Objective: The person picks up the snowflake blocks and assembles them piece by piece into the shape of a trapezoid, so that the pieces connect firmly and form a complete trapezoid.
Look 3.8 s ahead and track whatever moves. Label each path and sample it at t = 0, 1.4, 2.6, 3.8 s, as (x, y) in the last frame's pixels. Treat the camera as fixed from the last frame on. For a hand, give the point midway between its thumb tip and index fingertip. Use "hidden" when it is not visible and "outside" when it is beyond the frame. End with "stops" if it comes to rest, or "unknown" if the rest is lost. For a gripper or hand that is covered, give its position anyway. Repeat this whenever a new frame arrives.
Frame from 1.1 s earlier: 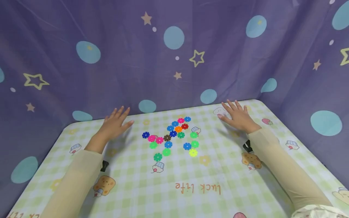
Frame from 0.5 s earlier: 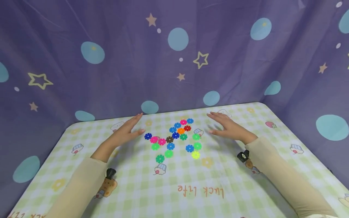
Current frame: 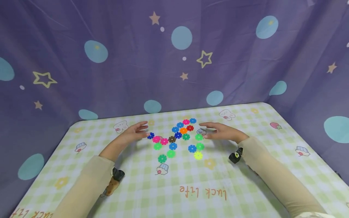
left hand: (144, 127) (147, 135) (146, 137) (147, 138)
right hand: (198, 131) (195, 137) stops

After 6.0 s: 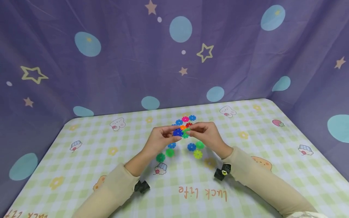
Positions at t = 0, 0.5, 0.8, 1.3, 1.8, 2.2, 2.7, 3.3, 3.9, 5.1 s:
dark blue snowflake block: (178, 133) (178, 134) (179, 135) (179, 135) (180, 135) (180, 136) (186, 135) (186, 137) (187, 134) (191, 130)
light green snowflake block: (187, 130) (187, 132) (188, 133) (187, 132) (189, 134) (189, 135) (195, 135) (191, 132) (195, 132) (199, 130)
light green snowflake block: (156, 145) (156, 145) (156, 145) (156, 145) (156, 145) (156, 145) (156, 145) (155, 144) (155, 146) (171, 134)
left hand: (177, 132) (177, 134) (179, 134) (176, 134) (175, 135) (173, 136) (151, 136) (152, 143) (152, 146) (166, 133)
right hand: (183, 132) (183, 134) (184, 135) (183, 135) (178, 135) (177, 137) (183, 136) (184, 136) (185, 136) (186, 129)

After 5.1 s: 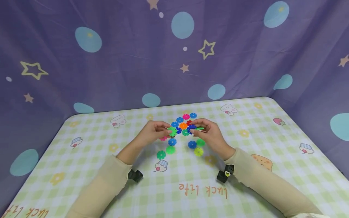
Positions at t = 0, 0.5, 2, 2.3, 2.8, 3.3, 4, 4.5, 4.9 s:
light green snowflake block: (172, 131) (182, 133) (183, 136) (183, 136) (183, 137) (184, 136) (184, 134) (185, 134) (187, 132)
teal green snowflake block: (161, 154) (161, 154) (161, 154) (161, 154) (161, 154) (161, 154) (160, 155) (164, 146) (173, 134)
left hand: (167, 130) (176, 131) (178, 134) (178, 135) (161, 148) (158, 155) (157, 156) (162, 146) (169, 133)
right hand: (187, 127) (186, 129) (185, 134) (185, 135) (184, 136) (186, 135) (185, 134) (187, 133) (189, 132)

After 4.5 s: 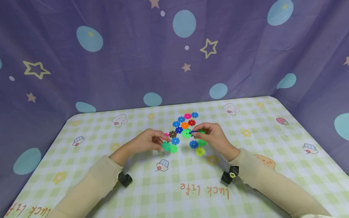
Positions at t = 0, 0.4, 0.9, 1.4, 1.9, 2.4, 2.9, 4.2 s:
teal green snowflake block: (166, 146) (174, 134) (177, 126) (180, 128) (181, 129) (181, 129) (182, 129) (187, 131)
left hand: (164, 146) (170, 133) (172, 126) (174, 126) (175, 127) (176, 129) (177, 129) (181, 131)

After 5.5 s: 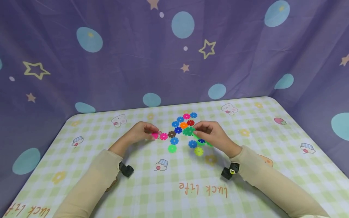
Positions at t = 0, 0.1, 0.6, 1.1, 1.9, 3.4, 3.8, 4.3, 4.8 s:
light green snowflake block: (209, 144) (210, 143) (205, 146) (204, 146) (202, 143) hidden hidden hidden hidden
pink snowflake block: (155, 136) (155, 136) (154, 136) (153, 135) (152, 136) (179, 130) (180, 131) (181, 133) (182, 134)
left hand: (153, 135) (153, 136) (152, 136) (150, 136) (151, 138) (178, 130) (180, 131) (181, 133) (182, 134)

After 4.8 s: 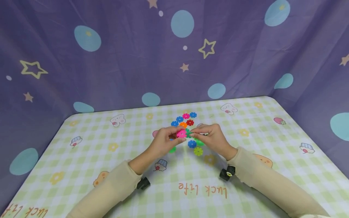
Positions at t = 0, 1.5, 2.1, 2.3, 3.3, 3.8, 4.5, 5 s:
pink snowflake block: (182, 134) (182, 129) (183, 127) (184, 127) (184, 126) stops
pink snowflake block: (163, 136) (163, 136) (163, 137) (163, 137) (159, 134) (160, 129) (177, 124) (177, 122)
left hand: (182, 134) (158, 130) (159, 136) (159, 136) (158, 136) (158, 130) (173, 124) (173, 123)

